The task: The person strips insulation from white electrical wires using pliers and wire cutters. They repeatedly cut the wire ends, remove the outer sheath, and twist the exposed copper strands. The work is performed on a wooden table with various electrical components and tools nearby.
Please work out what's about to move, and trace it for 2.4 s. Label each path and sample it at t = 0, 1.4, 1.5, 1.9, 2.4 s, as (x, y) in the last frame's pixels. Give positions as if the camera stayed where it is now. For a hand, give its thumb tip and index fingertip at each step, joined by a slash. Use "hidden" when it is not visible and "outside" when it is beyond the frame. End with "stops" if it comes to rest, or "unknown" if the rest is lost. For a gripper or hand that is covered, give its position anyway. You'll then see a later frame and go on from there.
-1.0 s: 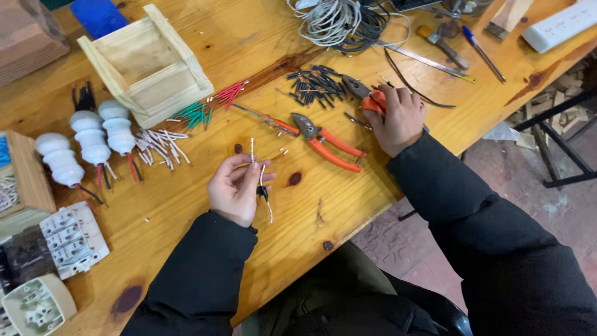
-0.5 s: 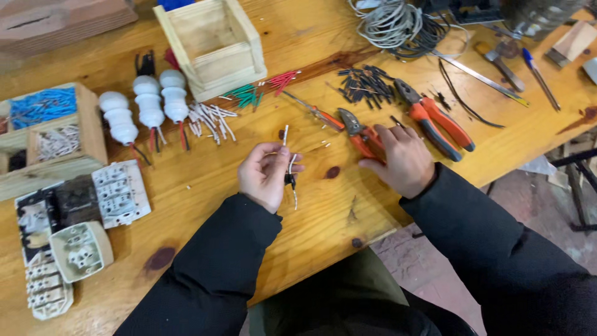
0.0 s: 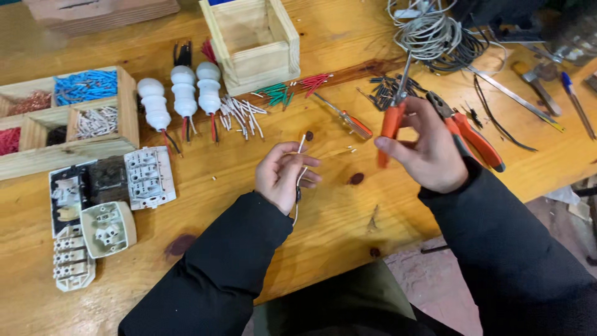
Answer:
white wire with black connector: (299, 182) (301, 152) (303, 151) (315, 158) (312, 157)
orange-handled wire cutters: (394, 114) (326, 165) (329, 165) (339, 162) (337, 159)
left hand: (300, 155)/(303, 150) (297, 151)/(304, 152) (298, 151)/(308, 152) (317, 165)/(314, 160) (304, 159)/(310, 151)
right hand: (378, 141)/(399, 102) (319, 167)/(311, 150) (323, 167)/(314, 152) (326, 169)/(322, 152) (326, 168)/(322, 149)

